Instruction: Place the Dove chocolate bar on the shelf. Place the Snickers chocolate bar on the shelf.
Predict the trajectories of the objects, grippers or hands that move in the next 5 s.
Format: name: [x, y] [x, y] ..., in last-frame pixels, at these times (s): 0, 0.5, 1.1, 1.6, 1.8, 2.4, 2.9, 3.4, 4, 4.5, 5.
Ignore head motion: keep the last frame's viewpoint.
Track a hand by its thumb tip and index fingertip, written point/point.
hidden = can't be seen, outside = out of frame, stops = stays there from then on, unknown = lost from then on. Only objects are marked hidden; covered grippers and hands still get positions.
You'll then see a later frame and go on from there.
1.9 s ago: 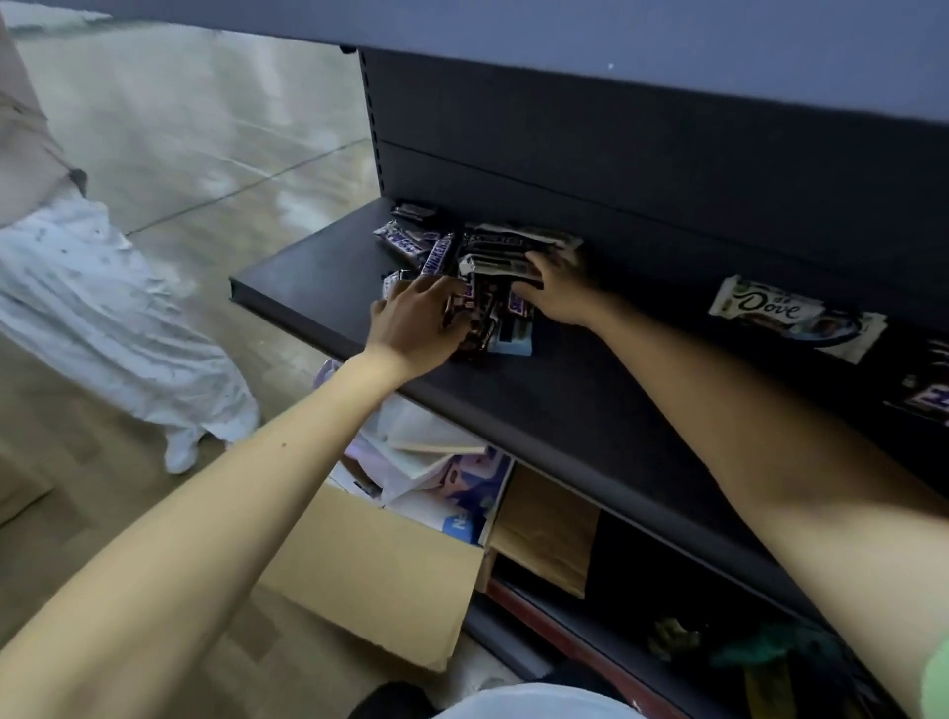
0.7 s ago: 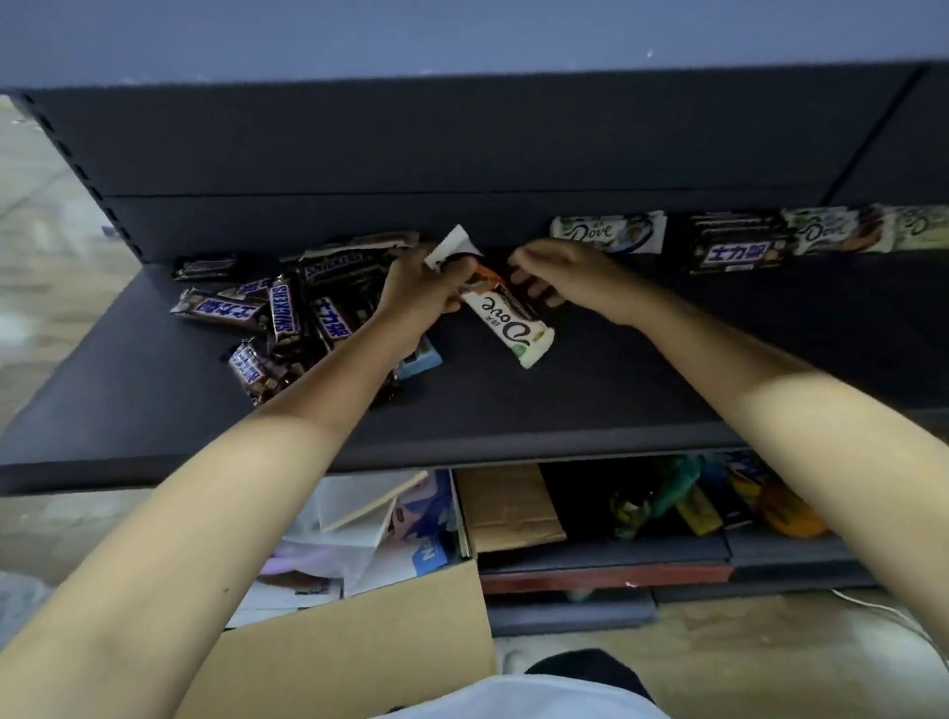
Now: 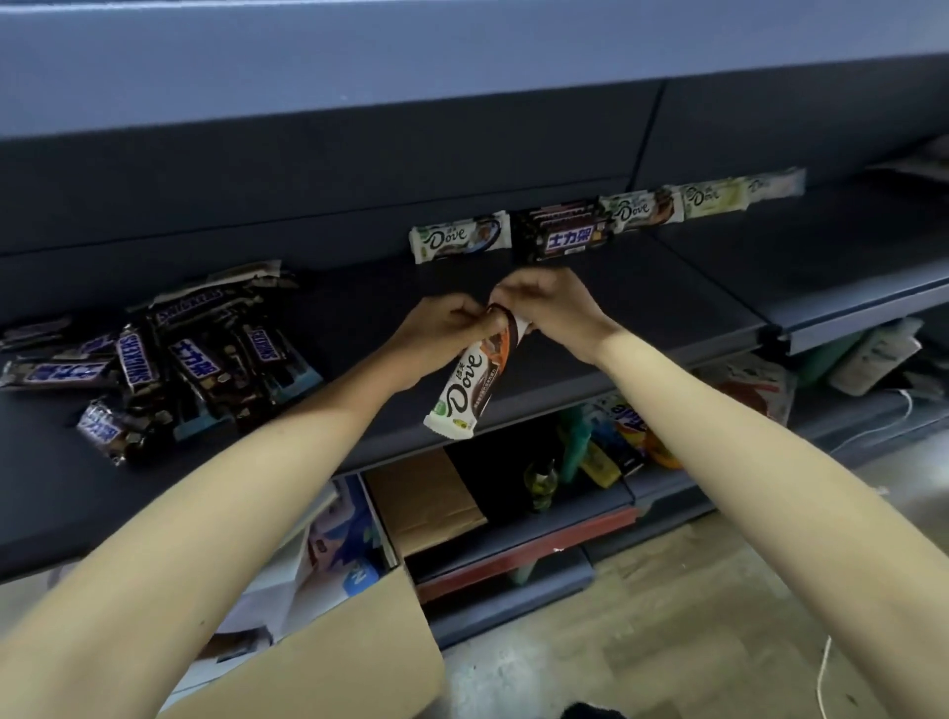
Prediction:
white and brown Dove chocolate bar: [474, 374] [614, 290] [655, 256] [647, 222] [639, 218] [650, 210] stops
small Snickers bar: [262, 344] [262, 344] [262, 344] [262, 344] [262, 344] [262, 344] [262, 344] [262, 344] [273, 319] [452, 264] [551, 262]
left hand: [504, 319]/[496, 325] [600, 291]/[586, 276] [633, 241]/[632, 236] [651, 224]/[636, 201] [652, 223]/[634, 204] [664, 238]/[650, 226] [492, 330]/[481, 320] [279, 388]/[277, 374] [244, 389]/[251, 374] [400, 294]/[396, 280] [526, 265]/[527, 260]
right hand: [492, 291]/[489, 297] [683, 259]/[678, 263] [710, 252]/[705, 246] [698, 205]/[688, 201] [687, 202]/[679, 192] [676, 217]/[662, 208] [525, 307]/[505, 307] [307, 347]/[287, 319] [291, 322]/[279, 296] [476, 262]/[464, 245] [573, 258]/[560, 239]

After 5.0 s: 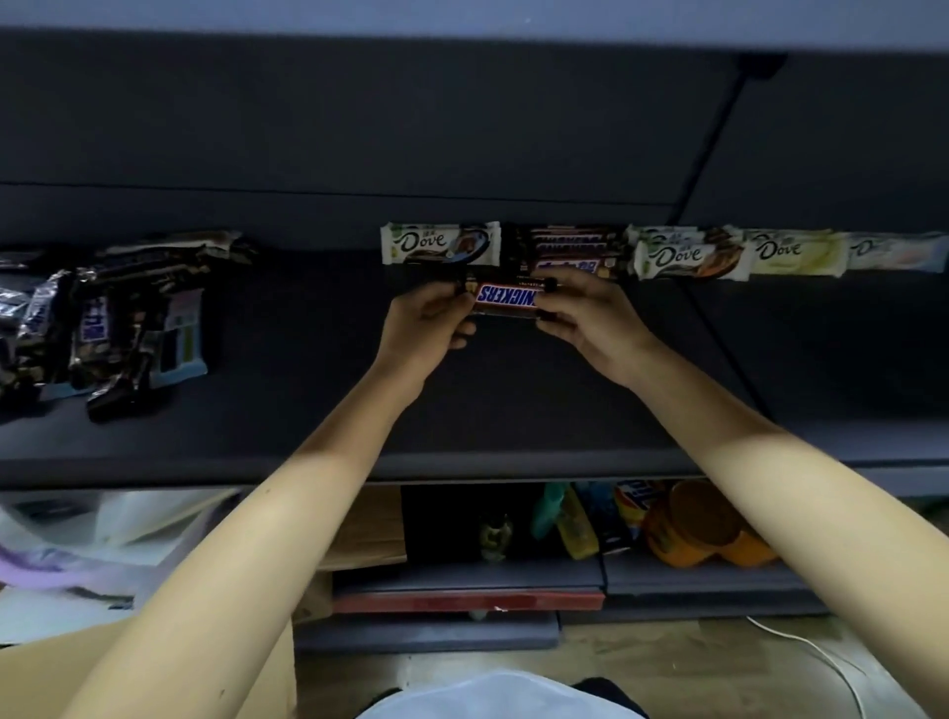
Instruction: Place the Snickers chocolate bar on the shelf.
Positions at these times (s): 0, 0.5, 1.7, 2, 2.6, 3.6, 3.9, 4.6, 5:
small Snickers bar: [507, 297] [546, 262] [420, 308] [366, 288] [286, 280] [313, 281] [340, 245] [342, 241] [334, 247]
left hand: [466, 294]/[474, 288] [503, 275]/[508, 267] [410, 348]/[417, 336] [303, 310]/[315, 306] [283, 298]/[291, 301] [257, 315]/[272, 285] [262, 325]/[281, 312] stops
right hand: [532, 297]/[525, 270] [602, 278]/[594, 267] [407, 279]/[393, 286] [351, 252]/[334, 263] [284, 234]/[272, 256] [311, 277]/[303, 255] [337, 239]/[335, 220] [348, 225]/[340, 216] [337, 250]/[335, 228]

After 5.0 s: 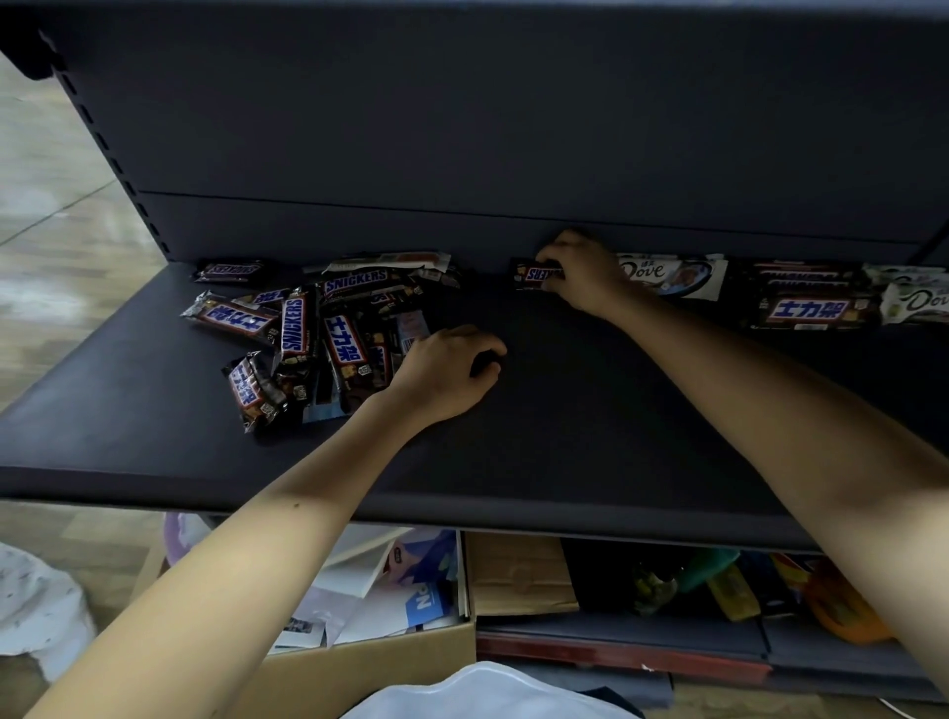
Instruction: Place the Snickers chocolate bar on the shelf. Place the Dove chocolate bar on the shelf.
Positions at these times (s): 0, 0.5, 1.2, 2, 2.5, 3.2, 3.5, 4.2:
white and brown Dove chocolate bar: [387, 261] [387, 261] [387, 261] [385, 259] [467, 254] [731, 322] [795, 381] [799, 362]
left hand: [497, 357]/[505, 341] [497, 359]/[505, 344] [498, 360]/[506, 343] [422, 344]/[438, 335] [409, 276]/[368, 270] [716, 335]/[717, 321] [778, 349]/[794, 340] [721, 312]/[723, 314]
right hand: [544, 277]/[538, 255] [540, 299]/[537, 286] [553, 277]/[537, 240] [430, 251]/[428, 250] [525, 240]/[514, 247] [798, 333]/[788, 313] [825, 360]/[825, 341] [852, 352]/[859, 336]

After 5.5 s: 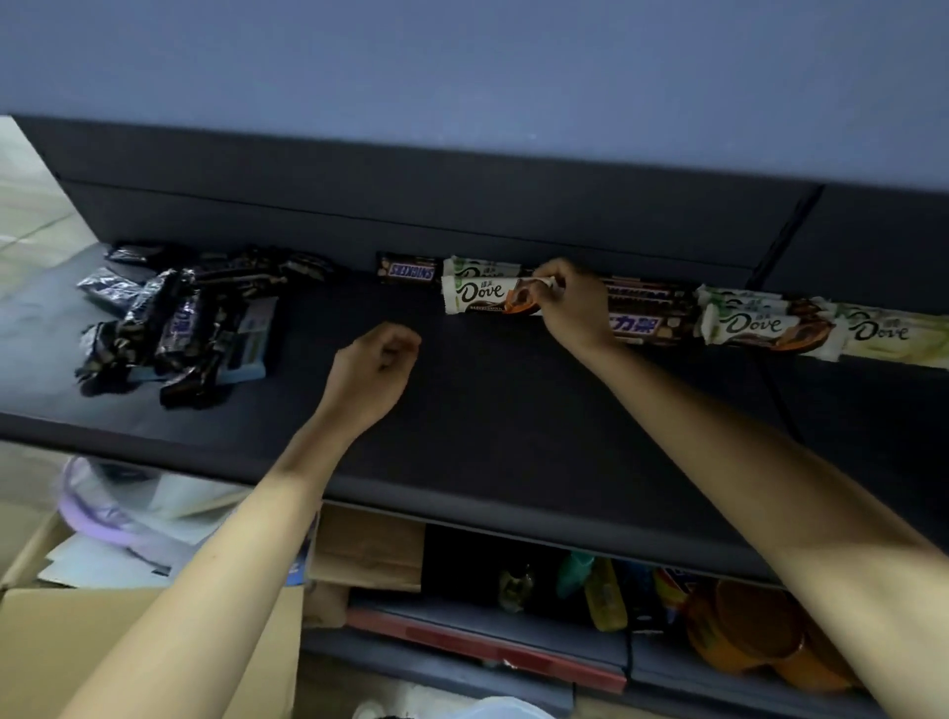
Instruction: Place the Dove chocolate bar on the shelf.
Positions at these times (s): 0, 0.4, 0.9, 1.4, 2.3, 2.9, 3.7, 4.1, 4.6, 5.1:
white and brown Dove chocolate bar: [501, 293] [491, 289] [500, 287] [500, 287] [502, 286] [495, 312] [498, 341] [522, 328] [520, 338] [677, 361]
left hand: [410, 344]/[425, 336] [403, 332]/[417, 328] [411, 347]/[420, 332] [411, 348]/[420, 333] [412, 346]/[419, 331] [410, 349]/[420, 334] [411, 346]/[419, 335] [408, 349]/[416, 343] [435, 336]/[444, 333] [584, 370]/[592, 366]
right hand: [535, 277]/[534, 275] [521, 277]/[519, 269] [527, 273]/[529, 263] [513, 285]/[523, 256] [514, 292]/[523, 259] [517, 313]/[515, 305] [526, 346]/[530, 343] [549, 307]/[557, 296] [553, 318]/[559, 310] [749, 354]/[746, 348]

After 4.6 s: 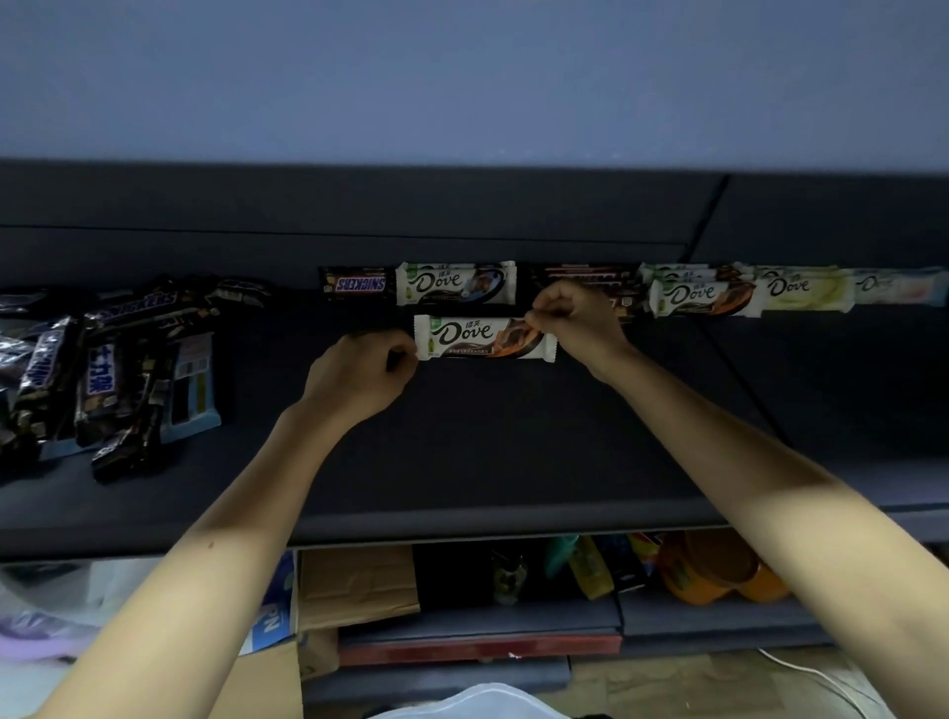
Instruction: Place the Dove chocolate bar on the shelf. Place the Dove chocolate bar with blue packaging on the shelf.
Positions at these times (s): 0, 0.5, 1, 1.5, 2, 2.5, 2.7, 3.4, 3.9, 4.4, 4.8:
white and brown Dove chocolate bar: [485, 336] [640, 338] [705, 307] [684, 306] [701, 304] stops
light blue Dove chocolate bar: [190, 385] [190, 385] [190, 385] [190, 385] [190, 385] [190, 385] [190, 385] [203, 376] [243, 341] [250, 322] [274, 357]
left hand: [412, 349]/[419, 345] [566, 360]/[570, 355] [628, 361]/[625, 356] [624, 363]/[623, 357] [603, 351]/[606, 344] [355, 374]/[368, 368] [228, 408]/[245, 404] [153, 430]/[173, 426] [144, 413]/[170, 404] [216, 368]/[212, 343] [239, 355]/[245, 343]
right hand: [525, 314]/[533, 306] [703, 323]/[699, 318] [777, 301]/[763, 299] [745, 289]/[738, 290] [682, 322]/[678, 317] [411, 331]/[409, 334] [273, 351]/[275, 340] [169, 377]/[189, 309] [248, 323]/[233, 317] [267, 306]/[248, 317] [366, 332]/[371, 329]

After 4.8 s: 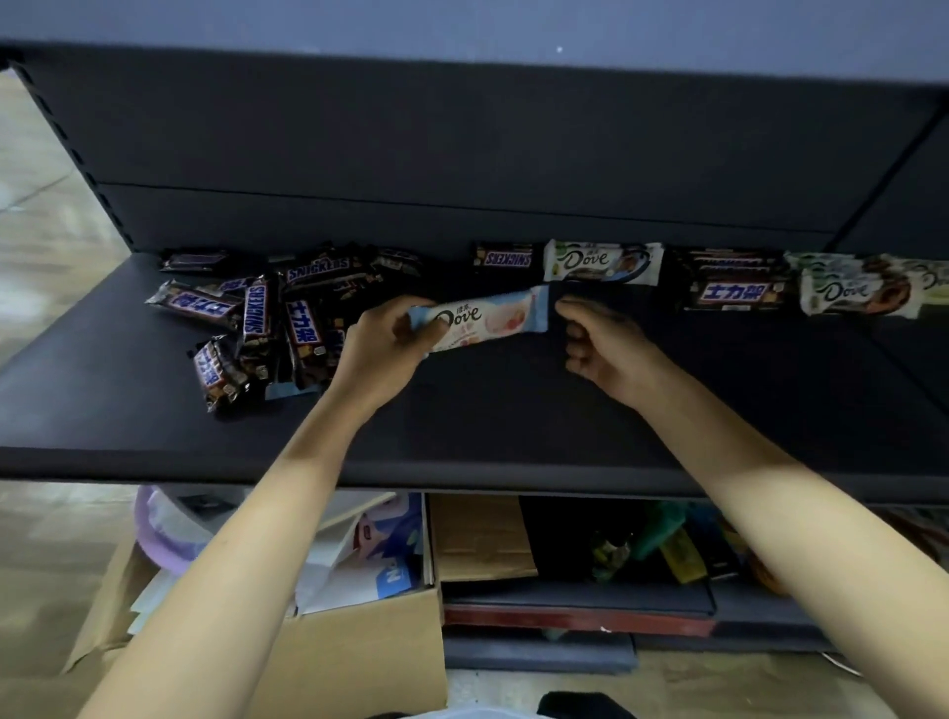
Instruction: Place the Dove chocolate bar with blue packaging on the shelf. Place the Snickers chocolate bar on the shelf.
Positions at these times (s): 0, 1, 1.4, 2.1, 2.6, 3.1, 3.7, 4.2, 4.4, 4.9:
light blue Dove chocolate bar: [479, 319] [917, 347] outside outside outside outside hidden hidden hidden hidden
left hand: [443, 316]/[440, 306] [851, 332]/[843, 305] [910, 340]/[911, 328] outside outside outside [697, 366]/[693, 355] [427, 393]/[439, 385] [386, 411]/[397, 402] [299, 436]/[320, 420]
right hand: [550, 301]/[548, 300] [912, 343]/[896, 327] outside/[938, 333] outside outside outside [668, 317]/[646, 310] [427, 366]/[417, 347] [369, 364]/[369, 346] [292, 356]/[338, 346]

